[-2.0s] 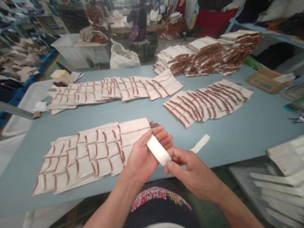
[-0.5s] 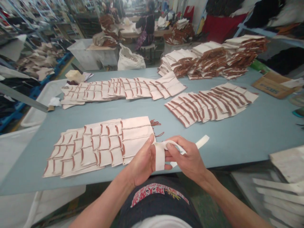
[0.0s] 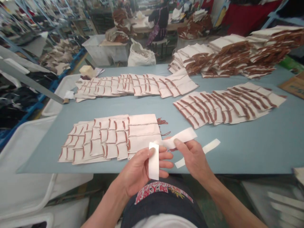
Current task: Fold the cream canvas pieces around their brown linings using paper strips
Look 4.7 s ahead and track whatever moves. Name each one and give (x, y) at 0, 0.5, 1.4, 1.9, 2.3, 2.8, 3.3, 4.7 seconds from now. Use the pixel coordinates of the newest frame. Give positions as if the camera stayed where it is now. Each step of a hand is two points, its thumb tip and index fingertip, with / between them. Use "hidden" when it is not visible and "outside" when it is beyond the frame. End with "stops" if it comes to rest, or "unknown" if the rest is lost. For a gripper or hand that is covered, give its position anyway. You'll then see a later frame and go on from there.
white paper strip: (154, 160) (153, 156) (159, 149) (162, 156) (147, 151) (130, 144) (132, 142) (151, 158)
white paper strip: (181, 137) (180, 134) (192, 126) (185, 116) (180, 113) (164, 130) (169, 144) (164, 153)
left hand: (158, 147)/(166, 149) (153, 144)/(160, 144) (162, 153)/(165, 165) (157, 175)/(158, 189) unknown
right hand: (174, 139)/(169, 149) (173, 136)/(171, 149) (194, 121)/(191, 125) (191, 103)/(188, 106) (178, 98)/(178, 99) (163, 130)/(164, 123) (166, 138)/(164, 142) (161, 145)/(163, 157)

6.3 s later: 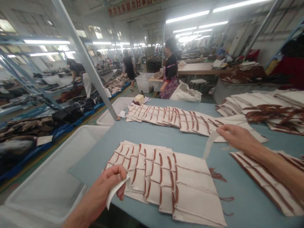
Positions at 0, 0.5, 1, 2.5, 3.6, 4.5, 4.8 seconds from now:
white paper strip: (116, 189) (126, 142) (131, 160) (130, 163) stops
white paper strip: (211, 141) (217, 157) (181, 151) hidden (217, 209) (211, 201) (204, 198)
left hand: (128, 171)/(124, 180) (130, 134)/(131, 138) (126, 177)/(127, 174) (139, 170)/(139, 171) (213, 204)/(212, 214) (202, 199)/(199, 202) (198, 190)/(206, 212)
right hand: (219, 129)/(220, 136) (220, 152)/(227, 159) (178, 149)/(184, 156) (180, 176)/(180, 188) (217, 214)/(210, 182) (214, 197)/(220, 210) (203, 196)/(206, 208)

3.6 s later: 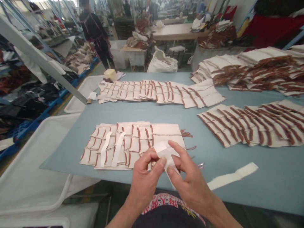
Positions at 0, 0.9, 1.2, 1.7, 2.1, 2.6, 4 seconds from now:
white paper strip: hidden hidden hidden (139, 159) (113, 162) (66, 166) (113, 137)
white paper strip: (169, 161) (166, 157) (161, 157) (181, 135) (187, 122) (176, 115) (128, 130)
left hand: (164, 159)/(164, 167) (161, 157)/(158, 161) (155, 152)/(163, 166) (121, 161)/(119, 177) (86, 171)/(83, 190) (61, 148)/(61, 157) (102, 139)/(105, 143)
right hand: (169, 165)/(167, 142) (167, 154)/(173, 161) (161, 155)/(163, 163) (192, 121)/(196, 128) (201, 113)/(210, 119) (167, 109)/(176, 114) (128, 136)/(127, 137)

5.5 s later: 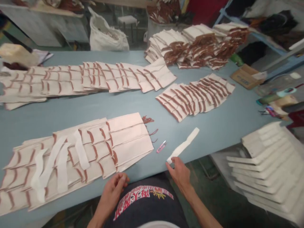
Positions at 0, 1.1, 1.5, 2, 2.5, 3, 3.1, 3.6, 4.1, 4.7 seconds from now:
white paper strip: (183, 146) (189, 142) (195, 138) (199, 146) (192, 150) (189, 148) (187, 148) (188, 145) (183, 175) (181, 150)
left hand: (128, 175)/(128, 181) (181, 147)/(179, 149) (189, 144)/(186, 140) (200, 146)/(198, 148) (191, 149)/(186, 157) (191, 161)/(189, 165) (197, 167)/(193, 173) (186, 163)/(187, 189) (190, 156)/(194, 169) (175, 150)/(172, 140)
right hand: (168, 162)/(169, 161) (197, 147)/(195, 154) (208, 140)/(202, 142) (218, 135)/(212, 140) (217, 132)/(207, 140) (200, 122)/(199, 125) (196, 121)/(198, 126) (192, 104)/(194, 111) (203, 105)/(204, 115) (201, 139)/(189, 144)

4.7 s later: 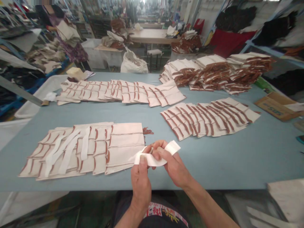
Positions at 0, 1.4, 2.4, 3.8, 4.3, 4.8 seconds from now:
white paper strip: hidden hidden hidden (95, 125) (93, 122) (98, 146)
white paper strip: (154, 159) (110, 163) (132, 178) hidden hidden outside
left hand: (143, 155)/(152, 149) (131, 177)/(134, 176) (133, 176)/(133, 186) unknown
right hand: (159, 147)/(155, 152) (146, 169)/(147, 181) (135, 180)/(138, 193) (82, 112)/(89, 117) (86, 119)/(90, 123) (91, 157)/(92, 151)

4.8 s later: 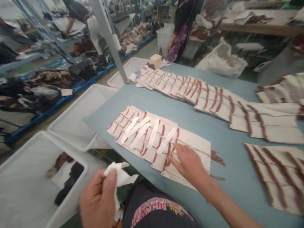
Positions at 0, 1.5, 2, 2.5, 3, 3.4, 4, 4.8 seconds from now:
white paper strip: hidden (202, 134) (196, 136) (190, 160) stops
white paper strip: (119, 177) (124, 194) (136, 193) (150, 192) (156, 191) (148, 202) (166, 197) (179, 166)
left hand: (115, 170)/(116, 178) (122, 186)/(130, 184) unknown
right hand: (171, 155)/(171, 149) (208, 114)/(210, 119) (201, 135)/(198, 136) (187, 181)/(188, 176) (170, 200)/(167, 198) (159, 208)/(160, 225) (175, 190)/(178, 205) (200, 123)/(195, 126)

